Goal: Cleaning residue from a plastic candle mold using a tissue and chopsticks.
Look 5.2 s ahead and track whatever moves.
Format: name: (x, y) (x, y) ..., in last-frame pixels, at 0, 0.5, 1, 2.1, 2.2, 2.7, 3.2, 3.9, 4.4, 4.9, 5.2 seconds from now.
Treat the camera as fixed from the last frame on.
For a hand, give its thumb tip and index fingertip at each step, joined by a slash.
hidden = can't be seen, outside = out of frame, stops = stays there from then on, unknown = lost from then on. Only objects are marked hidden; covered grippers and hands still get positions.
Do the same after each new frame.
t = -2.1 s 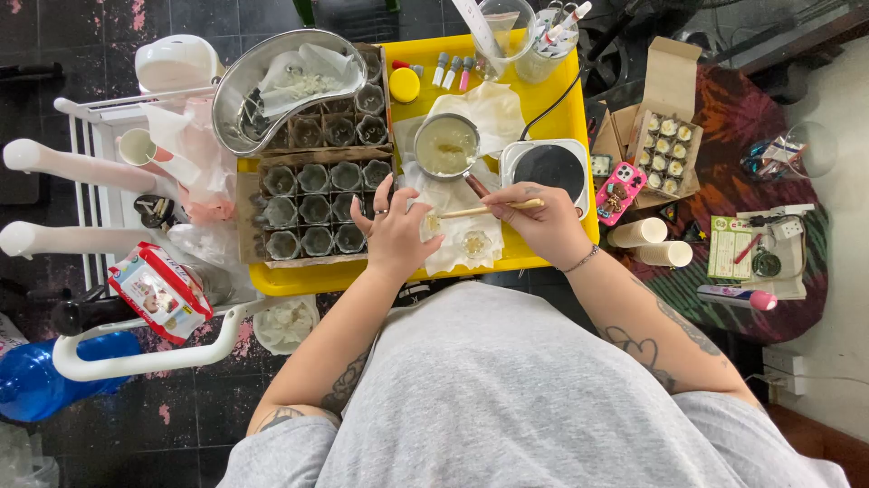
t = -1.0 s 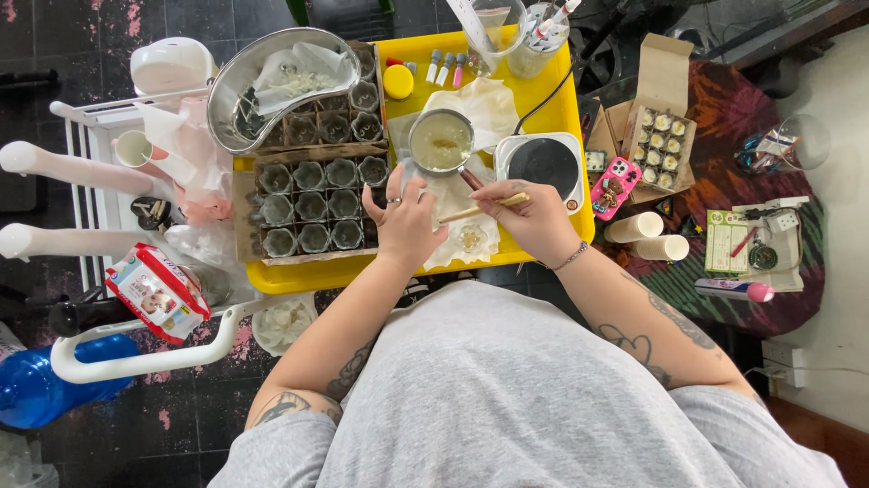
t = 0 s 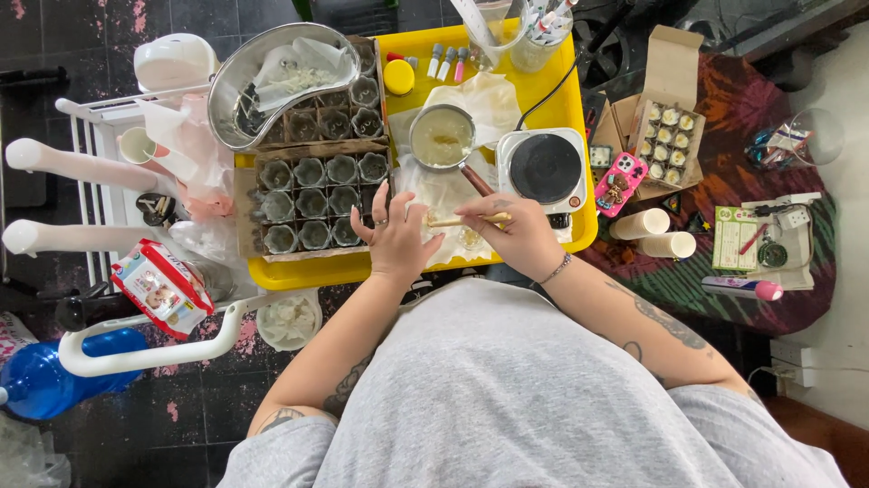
wooden chopsticks: (468, 221) (469, 222) (482, 211) (477, 231) (481, 229) (478, 229) (480, 221) (483, 227) (487, 236) (473, 233) (479, 226)
left hand: (440, 236)/(423, 214) (419, 245)/(422, 218) (434, 233)/(426, 212) (434, 228)/(429, 213) stops
right hand: (467, 222)/(461, 213) (471, 227)/(462, 217) (484, 214)/(479, 206) (478, 245)/(467, 238) (484, 239)/(472, 230) (480, 239)/(469, 229) (474, 228)/(467, 218) (485, 231)/(477, 222) (490, 244)/(481, 237) (475, 242)/(461, 235) (479, 231)/(469, 223)

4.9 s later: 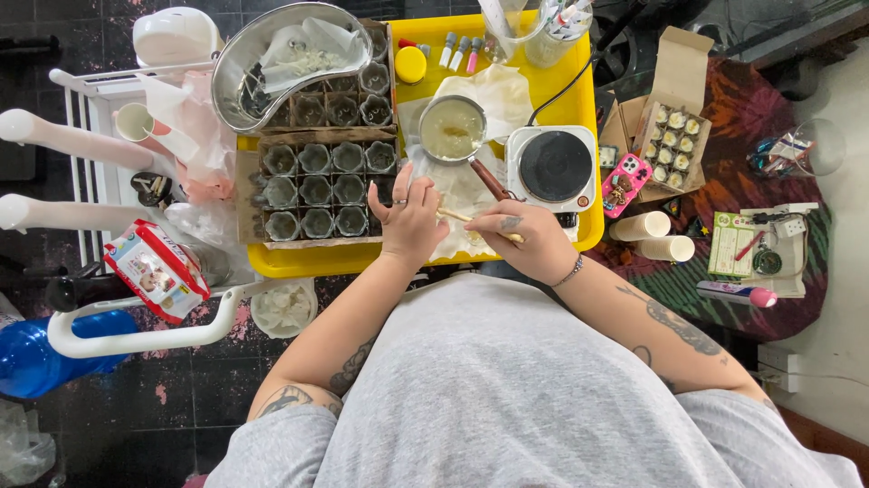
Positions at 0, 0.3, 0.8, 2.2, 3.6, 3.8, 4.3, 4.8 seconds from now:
wooden chopsticks: (481, 225) (487, 218) (504, 203) (502, 207) (505, 144) (509, 146) (522, 146) (514, 152)
clear plastic candle mold: (439, 213) (439, 210) (439, 204) (440, 204) (444, 117) (450, 117) (462, 109) (445, 118)
left hand: (441, 219)/(433, 200) (442, 217)/(433, 199) (443, 218)/(435, 194) (451, 210)/(440, 188) (438, 109)/(434, 107) (442, 109)/(436, 105) (452, 92)/(445, 92) (442, 99)/(435, 104)
right hand: (482, 235)/(469, 227) (487, 223)/(477, 215) (512, 200)/(503, 192) (506, 211)/(495, 203) (515, 143)/(512, 128) (522, 144)/(519, 130) (534, 148)/(533, 134) (524, 155)/(523, 141)

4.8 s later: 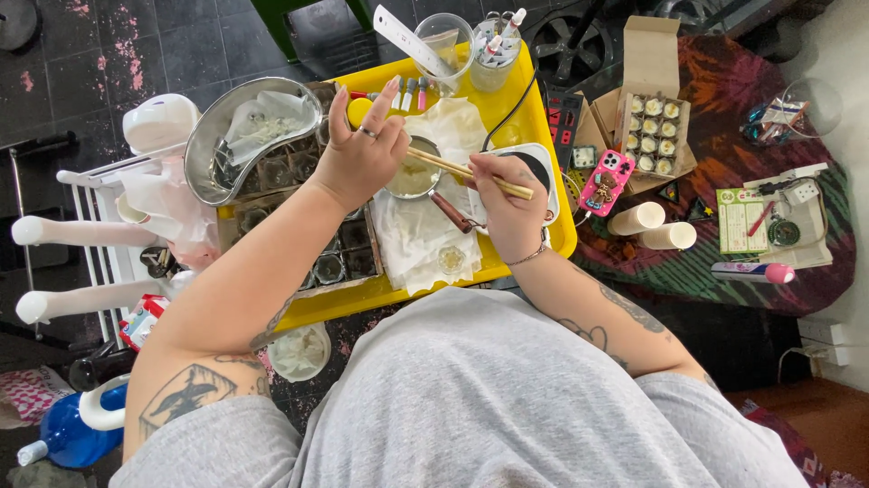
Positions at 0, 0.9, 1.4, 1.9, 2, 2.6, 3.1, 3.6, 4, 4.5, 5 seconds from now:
wooden chopsticks: (468, 172) (456, 185) (458, 198) (458, 218) (459, 217) (462, 216) (497, 224) (528, 222) (495, 242) (465, 256) (480, 246)
clear plastic candle mold: (401, 150) (397, 160) (343, 172) (329, 229) (327, 228) (323, 234) (333, 230) stops
clear plastic candle mold: (449, 258) (449, 258) (449, 258) (449, 258) (449, 258) (449, 258) (449, 258) (435, 252) (406, 238) (418, 245) (426, 240)
left hand: (394, 134)/(388, 139) (394, 137)/(389, 140) (365, 185)/(338, 162) (364, 233)/(335, 217) (362, 234)/(333, 218) (364, 240)/(334, 221) (445, 275)/(430, 242) (439, 273)/(430, 245) (416, 254)/(398, 231) (428, 255)/(418, 236) (435, 251)/(428, 232)
right hand: (479, 173)/(475, 161) (463, 187)/(455, 177) (466, 215)/(454, 210) (469, 236)/(457, 232) (470, 235)/(459, 231) (476, 233)/(464, 231) (512, 234)/(511, 231) (546, 234)/(545, 231) (509, 245)/(509, 237) (475, 273)/(458, 263) (488, 252)/(479, 245)

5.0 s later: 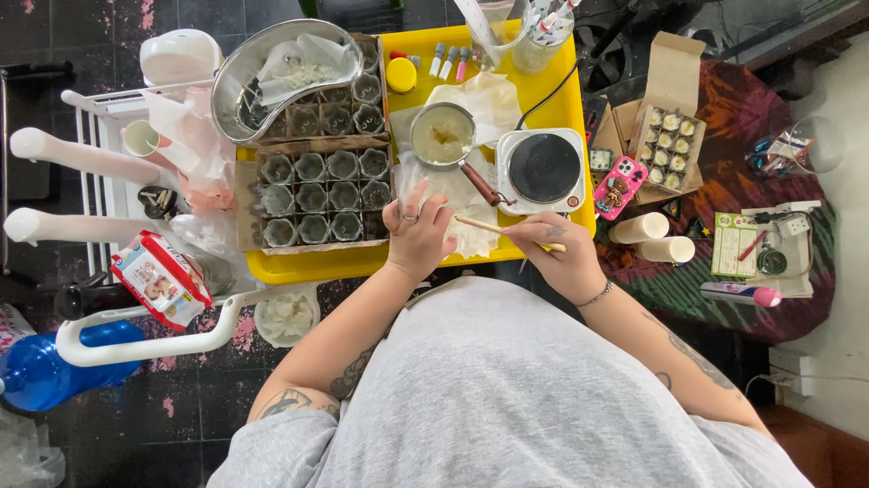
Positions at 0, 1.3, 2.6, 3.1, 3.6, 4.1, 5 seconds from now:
wooden chopsticks: (508, 233) (517, 222) (516, 230) (509, 228) (497, 235) (492, 237) (483, 232)
left hand: (451, 236)/(449, 215) (451, 237)/(446, 218) (448, 234)/(440, 216) (451, 234)/(440, 217) (450, 237)/(442, 218) (449, 236)/(437, 216) (447, 233)/(427, 212)
right hand: (515, 240)/(508, 231) (527, 211)/(518, 204) (531, 228)/(521, 222) (520, 233)/(512, 222) (503, 239)/(490, 230) (498, 244)/(483, 236) (488, 241)/(474, 232)

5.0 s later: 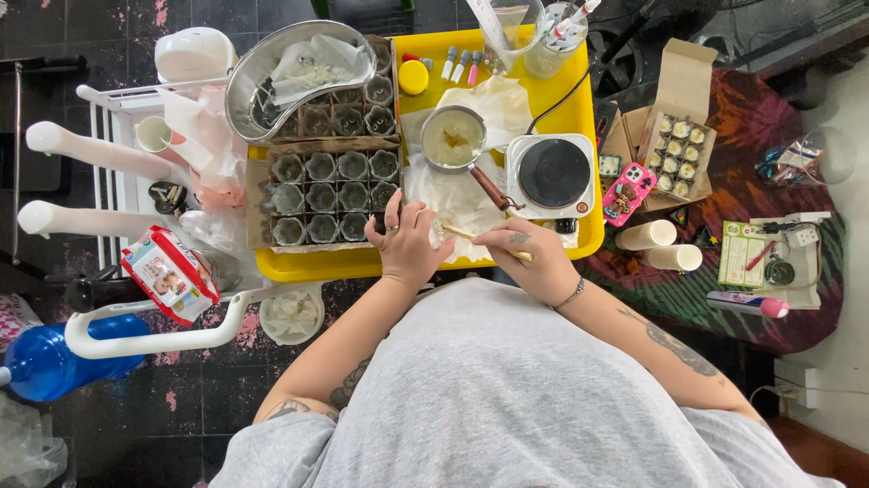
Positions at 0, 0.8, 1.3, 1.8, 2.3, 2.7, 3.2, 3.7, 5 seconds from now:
wooden chopsticks: (486, 241) (507, 171) (520, 150) (522, 145) (512, 169) (512, 215) (512, 220) (505, 224) (545, 178)
clear plastic candle mold: (440, 229) (436, 159) (460, 121) (465, 107) (441, 161) (460, 224) (455, 227) (449, 229) (393, 227)
left hand: (450, 239)/(432, 218) (434, 164)/(428, 148) (445, 117)/(445, 120) (450, 109)/(442, 114) (442, 172)/(433, 150) (464, 237)/(448, 213) (461, 235)/(441, 217) (456, 238)/(436, 216) (414, 232)/(395, 216)
right hand: (491, 251)/(477, 242) (522, 172)/(515, 166) (533, 147)/(527, 137) (538, 146)/(534, 136) (524, 168)/(517, 159) (511, 215)/(499, 205) (515, 220)/(503, 211) (510, 223)/(498, 214) (555, 186)/(558, 171)

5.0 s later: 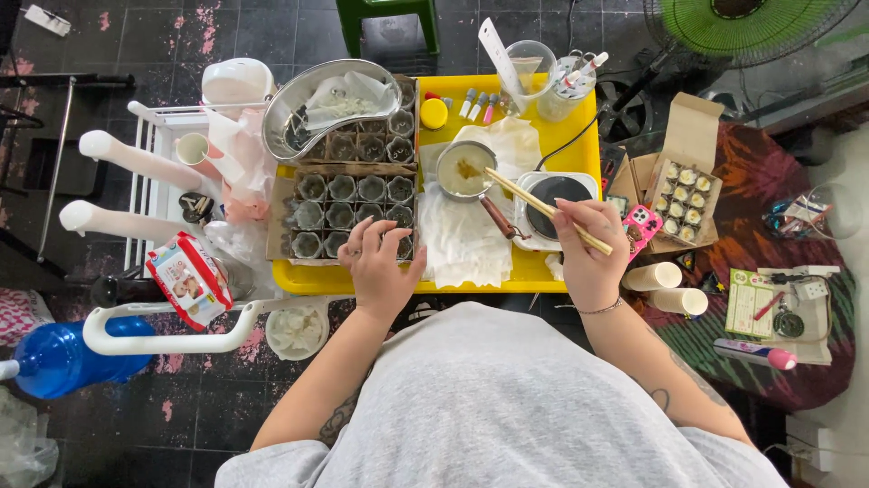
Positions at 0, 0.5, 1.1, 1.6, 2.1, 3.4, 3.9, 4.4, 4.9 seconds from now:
wooden chopsticks: (547, 210) (657, 237) (649, 247) (550, 259) (456, 235) (483, 252) stops
clear plastic candle mold: (403, 247) (430, 242) stops
left hand: (422, 253)/(405, 236) (556, 321)/(564, 302) (567, 297)/(580, 283) (526, 310)/(521, 292) (422, 292)/(423, 285) (456, 271)/(460, 268) (427, 262)/(432, 260) (405, 241)/(405, 241) (407, 201)/(388, 179)
right hand: (557, 218)/(560, 204) (693, 250)/(696, 236) (683, 262)/(686, 250) (561, 279)/(564, 271) (473, 289)/(453, 280) (584, 263)/(602, 267) (587, 265)/(606, 267) stops

